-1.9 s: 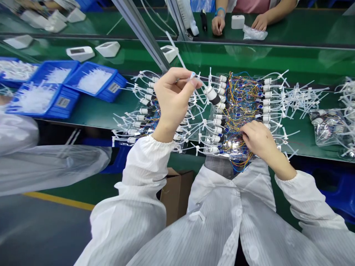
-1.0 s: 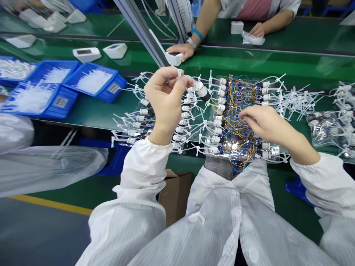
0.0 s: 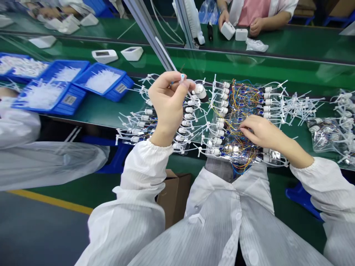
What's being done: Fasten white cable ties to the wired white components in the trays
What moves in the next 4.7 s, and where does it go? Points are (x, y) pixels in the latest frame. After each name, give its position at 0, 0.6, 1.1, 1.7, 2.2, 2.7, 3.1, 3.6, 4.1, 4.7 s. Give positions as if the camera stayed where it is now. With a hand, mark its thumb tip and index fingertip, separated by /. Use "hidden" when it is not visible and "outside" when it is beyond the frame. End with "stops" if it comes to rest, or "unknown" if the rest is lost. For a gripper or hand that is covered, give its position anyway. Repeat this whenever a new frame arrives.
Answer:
white cylindrical component with wires and tubing: (200, 91) (174, 88) (121, 114) (238, 185) (235, 174) (237, 176) (237, 178) (235, 175) stops
left hand: (192, 79)/(182, 81) (105, 72)/(125, 84) (47, 105)/(73, 114) (212, 188)/(214, 191) (231, 172)/(231, 173) (235, 179)/(235, 175) (238, 182)/(234, 178) (237, 178)/(234, 177) (237, 177)/(235, 178) (236, 176)/(236, 175)
right hand: (241, 130)/(241, 135) (235, 112)/(240, 116) (265, 94)/(270, 96) (271, 169)/(262, 157) (239, 177)/(239, 173) (234, 185)/(238, 170) (236, 185)/(240, 176) (236, 178)/(237, 177) stops

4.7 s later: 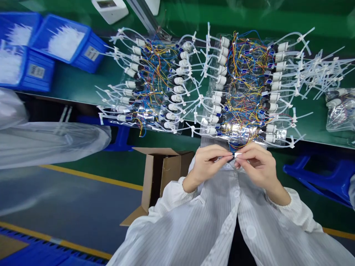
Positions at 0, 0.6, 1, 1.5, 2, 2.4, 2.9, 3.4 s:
white cylindrical component with wires and tubing: (234, 156) (234, 154) (234, 157) (218, 162) (217, 75) (222, 80) (222, 80) hidden
left hand: (233, 158)/(234, 157) (233, 157)/(234, 158) (232, 160)/(233, 159) (209, 163)/(210, 154) (214, 66)/(206, 70) (200, 67)/(199, 67) (220, 80)/(204, 72) (215, 77)/(204, 66)
right hand: (236, 160)/(235, 162) (233, 158)/(234, 161) (234, 160)/(236, 164) (236, 184)/(242, 183) (248, 46)/(251, 53) (246, 78)/(249, 84) (237, 91)/(240, 97) (223, 96)/(224, 86)

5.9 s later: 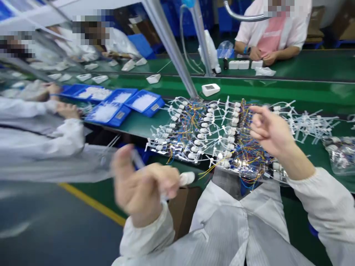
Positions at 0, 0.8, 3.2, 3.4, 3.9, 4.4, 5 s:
white cylindrical component with wires and tubing: (187, 178) (238, 173) (245, 178) (246, 179) (247, 180) (244, 181) (238, 190)
right hand: (256, 107)/(250, 110) (242, 177)/(237, 169) (245, 184)/(244, 186) (246, 185)/(245, 184) (245, 188)/(246, 184) (243, 187)/(242, 186) (235, 201)/(232, 192)

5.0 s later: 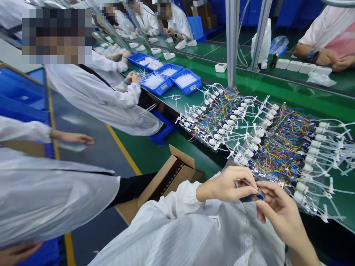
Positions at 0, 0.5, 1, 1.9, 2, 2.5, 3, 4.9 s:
white cylindrical component with wires and tubing: (257, 194) (263, 153) (271, 114) (269, 117) (269, 117) (270, 117) hidden hidden
white cylindrical component with wires and tubing: hidden hidden hidden hidden hidden hidden (269, 115) (240, 177)
left hand: (259, 198)/(252, 192) (269, 145)/(257, 146) (276, 103)/(273, 108) (255, 114)/(255, 113) (258, 116)/(256, 114) (261, 116)/(261, 117) (263, 109)/(267, 110) (214, 168)/(226, 151)

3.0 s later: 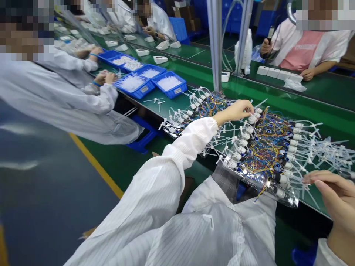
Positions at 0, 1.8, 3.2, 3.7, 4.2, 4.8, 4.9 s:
white cylindrical component with wires and tubing: (254, 118) (228, 184) (252, 208) (251, 205) (255, 210) (252, 205) (253, 205)
left hand: (248, 113)/(251, 114) (202, 178)/(213, 158) (249, 204)/(239, 196) (251, 201)/(241, 197) (257, 209)/(243, 200) (253, 204)/(242, 197) (255, 205)/(244, 198)

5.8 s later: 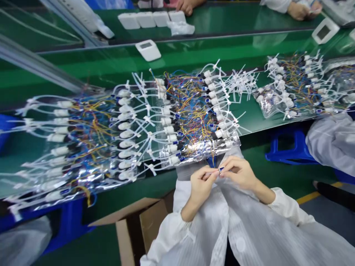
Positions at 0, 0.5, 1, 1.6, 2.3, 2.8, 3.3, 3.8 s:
white cylindrical component with wires and tubing: (220, 171) (218, 173) (200, 188) (135, 94) (156, 94) (156, 94) (153, 87) hidden
left hand: (219, 170)/(217, 174) (216, 172)/(218, 178) (188, 196)/(196, 192) (117, 68)/(117, 83) (152, 100)/(154, 97) (146, 98)/(150, 99) (137, 91)/(135, 93) (154, 95)/(141, 90)
right hand: (216, 178)/(219, 176) (216, 177)/(219, 179) (216, 188)/(221, 186) (132, 59)/(157, 63) (175, 82)/(180, 85) (178, 87)/(180, 92) (162, 91)/(165, 95) (185, 113)/(186, 114)

